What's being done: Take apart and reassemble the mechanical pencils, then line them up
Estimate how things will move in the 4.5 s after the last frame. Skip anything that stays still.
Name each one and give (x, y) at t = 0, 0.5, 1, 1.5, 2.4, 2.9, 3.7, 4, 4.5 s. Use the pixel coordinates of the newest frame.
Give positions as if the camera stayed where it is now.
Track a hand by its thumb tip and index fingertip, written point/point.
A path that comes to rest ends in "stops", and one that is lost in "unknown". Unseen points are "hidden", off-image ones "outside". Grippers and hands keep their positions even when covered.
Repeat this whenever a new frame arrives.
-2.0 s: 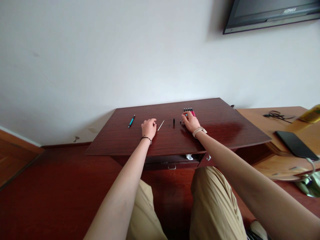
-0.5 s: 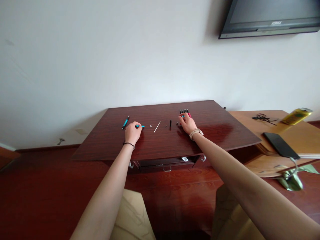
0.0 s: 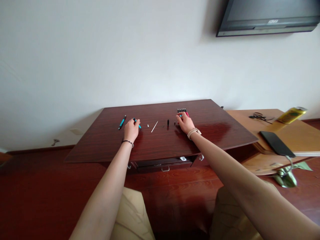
teal mechanical pencil barrel: (138, 123) (139, 120) (145, 124) (152, 127) (158, 129) stops
small metal pencil tip: hidden hidden (150, 121) (160, 131) (166, 130) stops
left hand: (138, 120)/(140, 124) (141, 119)/(143, 125) (148, 123)/(147, 122) (154, 127)/(152, 128) (159, 127)/(159, 130) (158, 125)/(158, 130) (153, 122)/(150, 135) (156, 123)/(152, 133) (159, 125)/(157, 128)
right hand: (177, 116)/(177, 116) (178, 116)/(178, 116) (179, 115)/(178, 115) (179, 116)/(177, 116) (167, 130)/(170, 136) stops

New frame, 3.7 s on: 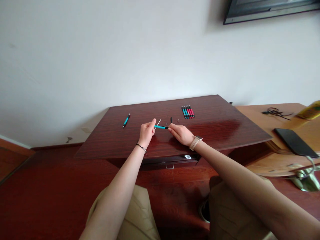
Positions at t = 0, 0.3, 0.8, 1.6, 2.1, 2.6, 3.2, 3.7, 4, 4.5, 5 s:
teal mechanical pencil barrel: (161, 127) (161, 127) (161, 127) (161, 126) (156, 125) (146, 117) (140, 119) (142, 119) stops
small metal pencil tip: (169, 128) (168, 128) (168, 127) (168, 128) hidden hidden (186, 121) hidden hidden hidden hidden
left hand: (155, 120)/(153, 132) (158, 121)/(155, 131) (161, 123)/(159, 126) (158, 121)/(156, 129) (151, 118)/(152, 131) (143, 115)/(144, 122) (138, 119)/(138, 122) (140, 118)/(139, 122) stops
right hand: (169, 130)/(172, 134) (169, 129)/(172, 134) (169, 129)/(172, 133) (169, 129)/(171, 133) (170, 128)/(169, 131) (179, 123)/(176, 122) (188, 122)/(186, 121) (188, 122)/(186, 122) (185, 122)/(184, 123) (186, 123)/(184, 122) (184, 121)/(182, 118)

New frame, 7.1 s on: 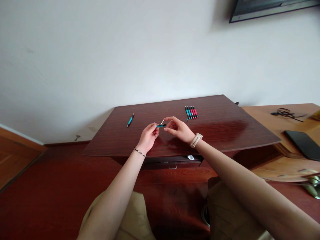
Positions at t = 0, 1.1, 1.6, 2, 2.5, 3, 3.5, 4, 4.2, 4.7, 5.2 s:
teal mechanical pencil barrel: (160, 126) (164, 126) (163, 127) (164, 128) (163, 129) (163, 128) (163, 129) (163, 130) (163, 128) (148, 116) (140, 123)
left hand: (157, 125)/(157, 126) (151, 122)/(151, 116) (149, 128)/(152, 118) (149, 127)/(151, 124) (149, 126)/(150, 125) (147, 123)/(149, 123) (149, 124)/(150, 124) (153, 122)/(154, 120) (162, 130)/(162, 130) (148, 122)/(148, 123) (140, 126)/(139, 127)

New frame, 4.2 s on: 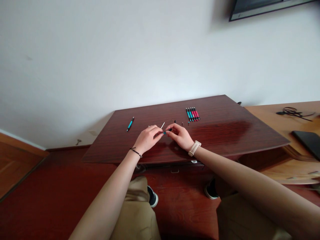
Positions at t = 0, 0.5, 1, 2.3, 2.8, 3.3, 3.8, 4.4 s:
teal mechanical pencil barrel: (163, 133) (147, 120) (140, 127) stops
left hand: (162, 134)/(162, 134) (148, 126)/(148, 127) (140, 130)/(139, 131) unknown
right hand: (166, 132)/(167, 131) (167, 131)/(167, 127) (168, 131)/(167, 125) (188, 127)/(186, 127) (188, 125)/(187, 126) stops

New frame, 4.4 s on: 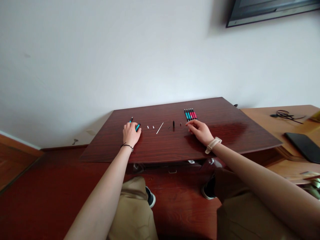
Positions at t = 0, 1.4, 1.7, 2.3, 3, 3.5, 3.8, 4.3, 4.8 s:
black pencil grip tube: (174, 124) (174, 124) (174, 124) (174, 124) (174, 124) (173, 124) (168, 119) stops
left hand: (140, 128)/(138, 125) (134, 128)/(134, 124) (135, 127)/(136, 125) (139, 128)/(138, 125) (158, 126)/(161, 124) (164, 125)/(166, 123) (166, 119)/(169, 122) (164, 116)/(166, 129) (167, 117)/(166, 130)
right hand: (188, 125)/(187, 126) (188, 125)/(187, 126) (189, 124)/(188, 124) (189, 122)/(188, 119) (173, 124)/(175, 118) (172, 122)/(174, 121) (170, 117)/(170, 117) (178, 117)/(176, 113) (182, 124)/(181, 123)

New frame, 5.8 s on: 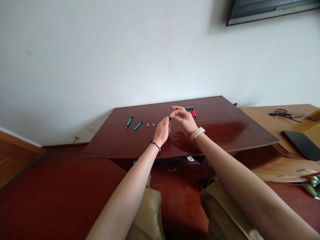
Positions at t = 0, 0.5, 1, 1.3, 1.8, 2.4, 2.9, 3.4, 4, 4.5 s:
left hand: (169, 116)/(169, 126) (168, 117)/(169, 126) (171, 117)/(169, 121) (164, 114)/(167, 125) (165, 115)/(166, 124) (172, 119)/(169, 121) (167, 116)/(168, 123) (170, 121)/(167, 120) (172, 122)/(167, 119) (170, 119)/(168, 119)
right hand: (172, 115)/(171, 116) (171, 117)/(171, 118) (173, 116)/(173, 117) (173, 116)/(173, 117) (174, 115)/(175, 116) (176, 113)/(176, 114) stops

